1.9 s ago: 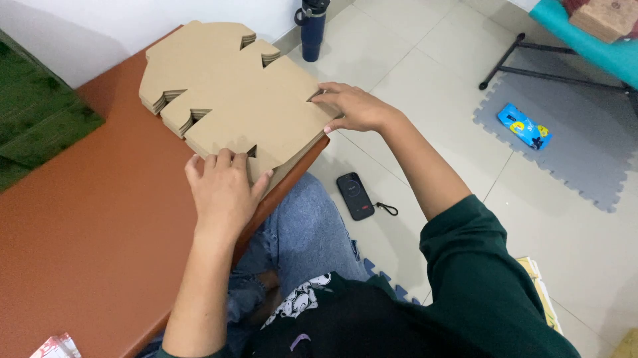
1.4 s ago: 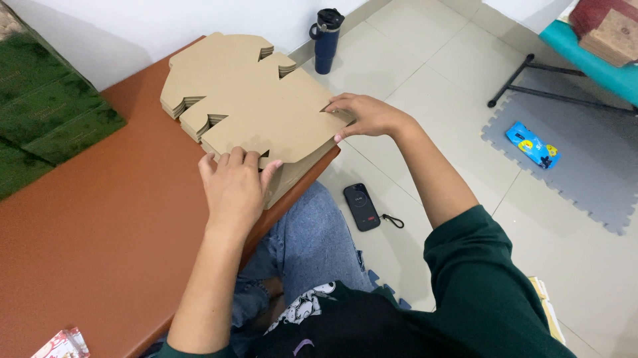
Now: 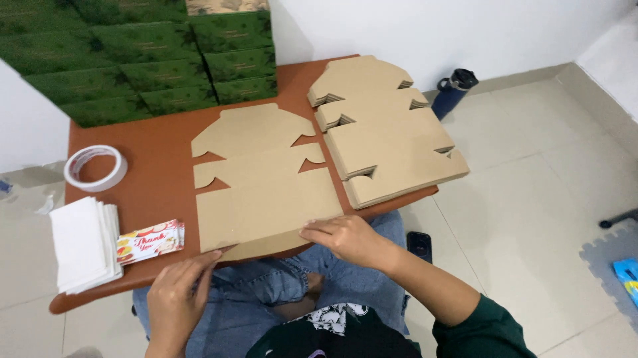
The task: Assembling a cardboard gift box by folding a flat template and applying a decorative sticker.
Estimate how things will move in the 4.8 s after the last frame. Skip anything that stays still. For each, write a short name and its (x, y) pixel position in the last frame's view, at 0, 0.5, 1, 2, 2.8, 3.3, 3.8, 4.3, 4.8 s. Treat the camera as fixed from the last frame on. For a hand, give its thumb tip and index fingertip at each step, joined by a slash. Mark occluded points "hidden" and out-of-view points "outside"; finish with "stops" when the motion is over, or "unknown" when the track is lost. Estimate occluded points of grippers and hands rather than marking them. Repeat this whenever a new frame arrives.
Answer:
green and brown cardboard box template: (263, 183) (258, 173) (251, 172) (251, 168) (249, 165) (251, 165) (256, 182) (256, 203) (263, 190)
left hand: (208, 265)/(217, 254) (217, 261)/(223, 249) (212, 242)/(215, 236) (240, 235)/(260, 216) (203, 228)/(199, 187) (264, 230)/(237, 196) (264, 265)/(244, 216) (208, 277)/(221, 262) (213, 210)/(187, 184)
right hand: (326, 234)/(303, 232) (325, 218)/(304, 217) (309, 210)/(301, 212) (305, 201)/(282, 190) (221, 265)/(215, 220) (298, 218)/(304, 182) (299, 253)/(306, 197) (350, 233)/(328, 223) (318, 182)/(324, 151)

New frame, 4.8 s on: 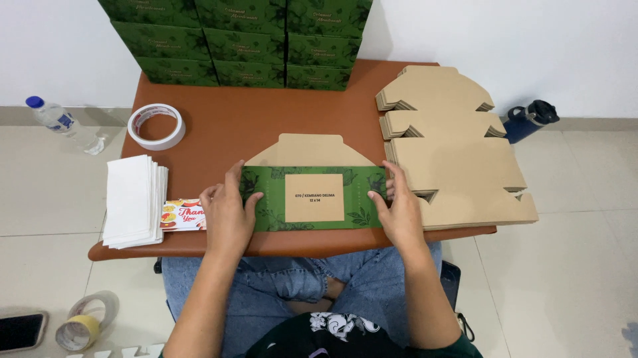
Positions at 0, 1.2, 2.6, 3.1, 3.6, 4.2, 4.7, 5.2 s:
green and brown cardboard box template: (314, 189) (311, 186) (315, 177) (313, 156) (312, 203) (309, 177) stops
left hand: (258, 197)/(240, 166) (255, 192)/(231, 157) (260, 178)/(253, 116) (253, 162)/(261, 152) (250, 222)/(270, 212) (258, 175)/(257, 173) (260, 173)/(247, 146) (282, 184)/(293, 166)
right hand: (372, 194)/(387, 163) (258, 230)/(256, 190) (364, 176)/(370, 152) (374, 156)/(359, 148) (382, 214)/(352, 210) (358, 173)/(358, 173) (352, 166)/(357, 157) (352, 170)/(333, 154)

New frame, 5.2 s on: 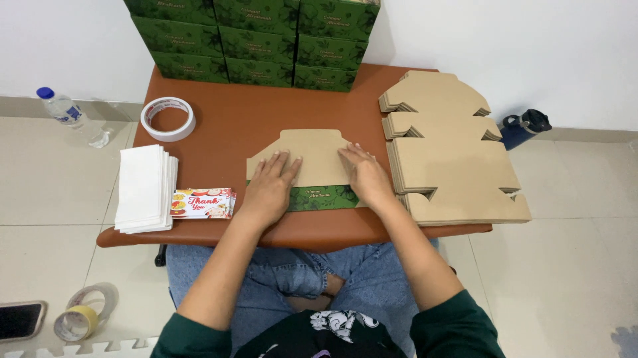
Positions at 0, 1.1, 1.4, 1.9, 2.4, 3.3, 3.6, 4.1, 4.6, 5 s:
left hand: (289, 179)/(300, 162) (306, 179)/(286, 147) (310, 162)/(283, 124) (306, 153)/(293, 129) (302, 153)/(302, 136) (276, 137)/(266, 108) (294, 146)/(285, 129) (317, 161)/(325, 147) (318, 158)/(315, 136) (306, 152)/(311, 134)
right hand: (357, 168)/(339, 152) (332, 163)/(337, 140) (334, 151)/(345, 130) (334, 147)/(336, 130) (332, 147)/(322, 138) (286, 170)/(277, 144) (303, 158)/(306, 136) (339, 163)/(366, 142) (345, 163)/(365, 125) (318, 179)/(328, 154)

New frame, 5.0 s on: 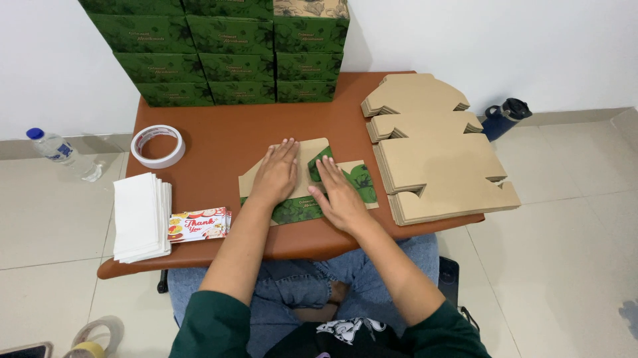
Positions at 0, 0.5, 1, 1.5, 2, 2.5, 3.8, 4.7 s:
green and brown cardboard box template: (306, 183) (305, 182) (306, 182) (305, 183) (300, 184) (304, 185) (303, 183) (301, 168)
left hand: (294, 162)/(298, 145) (312, 171)/(299, 145) (309, 170)/(299, 146) (308, 171)/(299, 145) (278, 175)/(249, 145) (273, 175)/(261, 147) (300, 159)/(283, 139) (269, 120)/(261, 117)
right hand: (308, 187)/(316, 162) (310, 176)/(318, 152) (309, 139)/(318, 119) (313, 169)/(319, 146) (301, 198)/(298, 172) (305, 196)/(298, 171) (304, 197)/(311, 165) (310, 229)/(305, 202)

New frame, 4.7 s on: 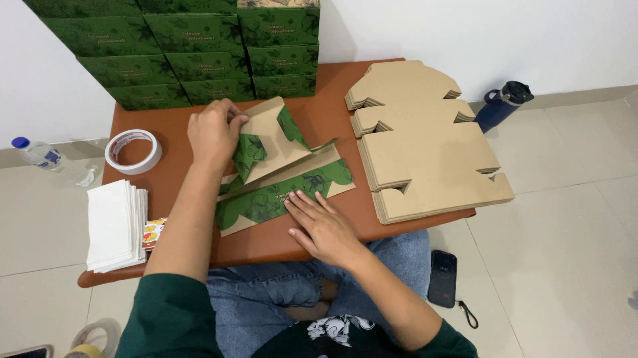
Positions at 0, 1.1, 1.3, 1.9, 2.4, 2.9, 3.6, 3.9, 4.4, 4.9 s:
green and brown cardboard box template: (279, 169) (246, 182) (245, 184) (249, 182) (247, 184) (244, 182) stops
left hand: (245, 120)/(236, 118) (159, 190)/(150, 195) (158, 190)/(150, 196) (144, 191)/(135, 198) (186, 188)/(180, 185) (323, 228)/(314, 193) (327, 248)/(312, 193) (325, 240)/(315, 198) stops
right hand: (289, 233)/(284, 205) (281, 196)/(295, 161) (290, 190)/(295, 166) (337, 175)/(334, 162) (327, 209)/(326, 189) (331, 252)/(326, 208) (341, 208)/(332, 201) (335, 181)/(339, 157) (327, 207)/(322, 199) (333, 205)/(332, 196)

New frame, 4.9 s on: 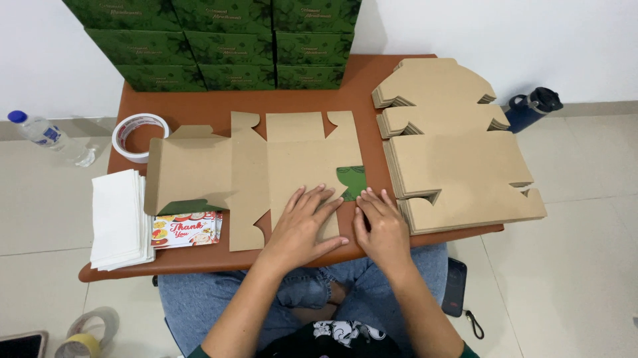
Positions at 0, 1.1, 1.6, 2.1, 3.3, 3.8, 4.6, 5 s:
green and brown cardboard box template: (261, 176) (268, 177) (269, 175) (267, 166) (261, 168) (257, 168) (277, 174) (279, 169)
left hand: (344, 242)/(341, 202) (295, 260)/(286, 204) (298, 254)/(296, 212) (282, 198)/(281, 193) (273, 188)/(278, 180) (254, 263)/(231, 239) (301, 230)/(261, 200) (294, 209)/(264, 186)
right hand: (356, 210)/(355, 200) (348, 220)/(338, 203) (348, 219)/(341, 198) (349, 219)/(347, 190) (278, 228)/(274, 207) (336, 189)/(338, 159) (354, 206)/(349, 182) (354, 203)/(350, 184)

